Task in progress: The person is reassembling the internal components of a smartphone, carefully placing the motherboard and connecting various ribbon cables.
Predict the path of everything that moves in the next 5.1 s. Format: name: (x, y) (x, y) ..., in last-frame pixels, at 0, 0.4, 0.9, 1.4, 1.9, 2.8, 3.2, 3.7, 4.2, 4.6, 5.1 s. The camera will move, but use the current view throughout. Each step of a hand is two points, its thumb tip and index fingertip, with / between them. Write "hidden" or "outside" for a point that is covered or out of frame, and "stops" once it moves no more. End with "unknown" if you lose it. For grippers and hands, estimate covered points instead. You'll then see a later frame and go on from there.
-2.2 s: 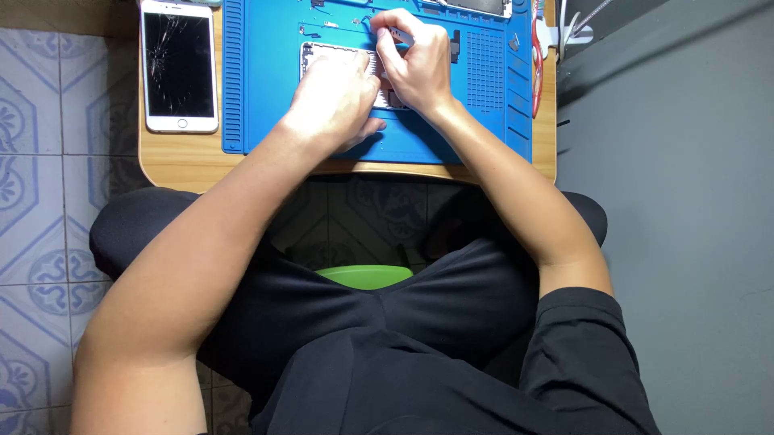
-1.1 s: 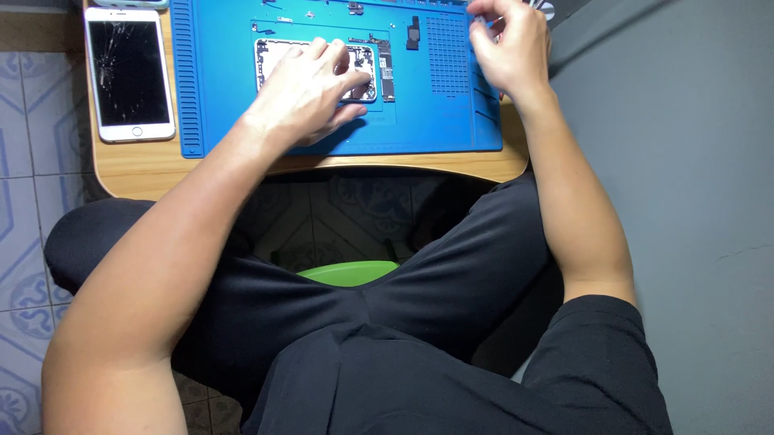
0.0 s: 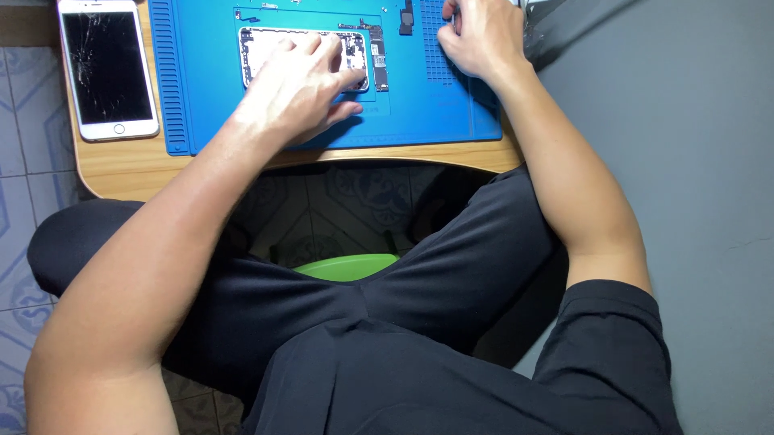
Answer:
left hand: (360, 108)/(361, 70) (363, 107)/(361, 71) (365, 108)/(360, 60) (367, 108)/(358, 70) (365, 114)/(356, 69) (327, 76)/(318, 67) (328, 78)/(316, 62) (326, 79)/(320, 66) (320, 79)/(320, 70) (340, 64)/(319, 62) (333, 38)/(317, 54)

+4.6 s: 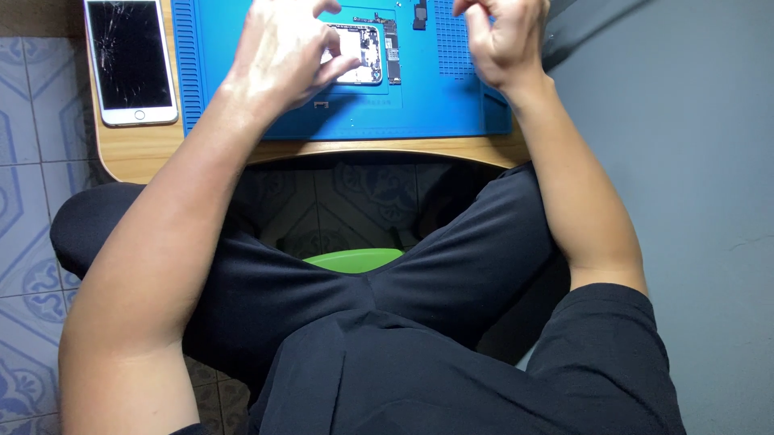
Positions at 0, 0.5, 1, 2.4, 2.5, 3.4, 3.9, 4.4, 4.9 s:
left hand: (354, 57)/(334, 54) (348, 30)/(332, 47) (380, 79)/(381, 81) (359, 5)/(385, 21) outside/(345, 11) outside (383, 22)/(378, 7) (385, 26)/(387, 5) (390, 29)/(391, 7)
right hand: (474, 8)/(457, 19) (445, 15)/(460, 61) (366, 93)/(342, 62) (325, 193)/(342, 191) (337, 282)/(349, 250) (350, 306)/(355, 299) (355, 298)/(363, 302) (349, 302)/(356, 303) (346, 297)/(354, 299)

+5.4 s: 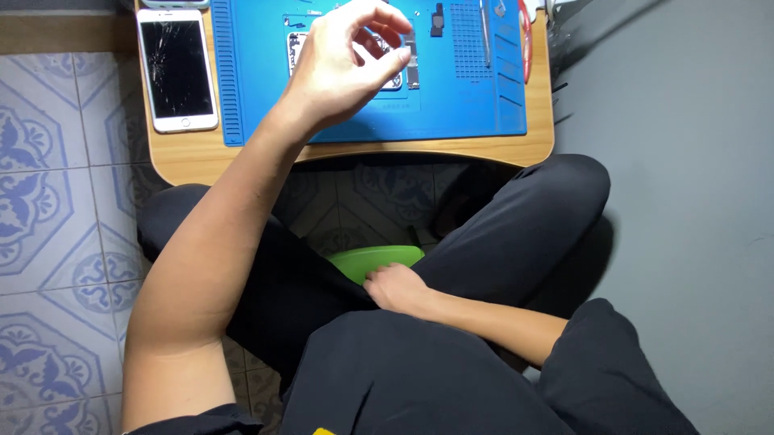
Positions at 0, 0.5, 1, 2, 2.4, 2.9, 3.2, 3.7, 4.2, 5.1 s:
left hand: (406, 52)/(408, 34) (413, 64)/(423, 45) (407, 56)/(417, 37) (393, 59)/(414, 45) (364, 60)/(391, 44) (360, 60)/(389, 48) (348, 52)/(373, 36) (346, 69)/(348, 48) (339, 69)/(333, 43) (355, 90)/(351, 66)
right hand: (376, 290)/(380, 293) (367, 301)/(373, 301) (369, 303)/(377, 304) (369, 298)/(378, 299) (364, 303)/(379, 296) (367, 290)/(374, 294) (370, 292)/(375, 294) (373, 298)/(381, 264) outside outside

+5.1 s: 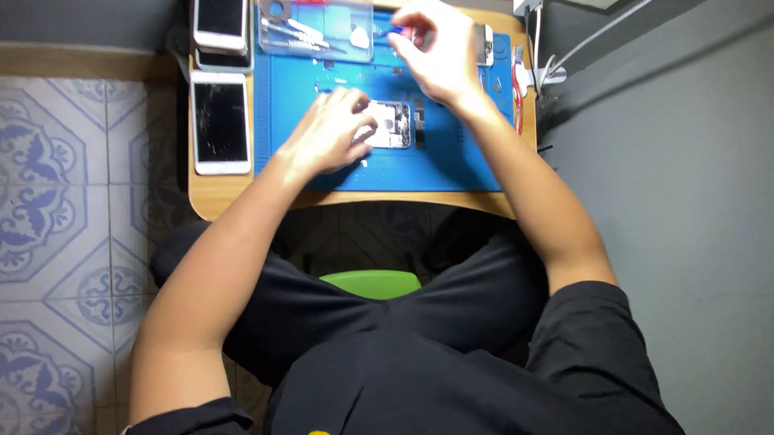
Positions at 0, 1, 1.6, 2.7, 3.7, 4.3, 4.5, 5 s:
small blue screwdriver: (397, 30) (455, 104) (431, 94) (426, 113) (404, 118) stops
left hand: (372, 148)/(371, 128) (370, 151)/(375, 147) (369, 149)/(374, 144) (369, 144)/(377, 144) (371, 144)/(371, 142) (376, 141)/(374, 134) (376, 141)/(371, 143) (377, 140)/(372, 142)
right hand: (391, 38)/(394, 29) (463, 93)/(476, 83) (429, 93)/(438, 76) (417, 114)/(430, 104) (396, 121)/(407, 111) stops

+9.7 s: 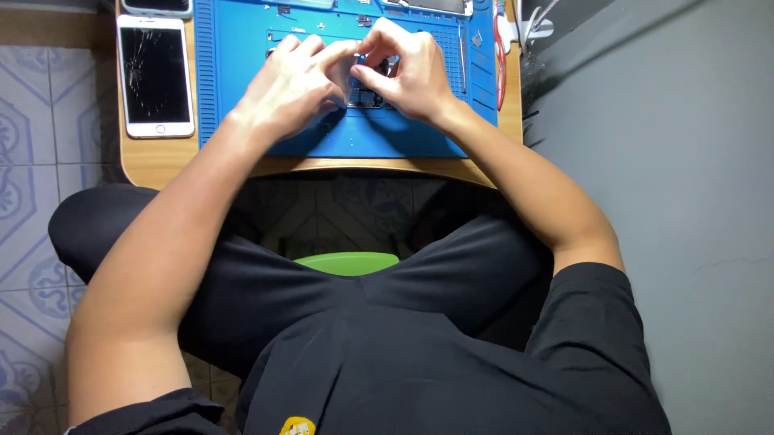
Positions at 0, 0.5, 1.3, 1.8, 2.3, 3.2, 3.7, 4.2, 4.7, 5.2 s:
left hand: (338, 104)/(340, 102) (341, 99)/(340, 96) (340, 92)/(340, 96) stops

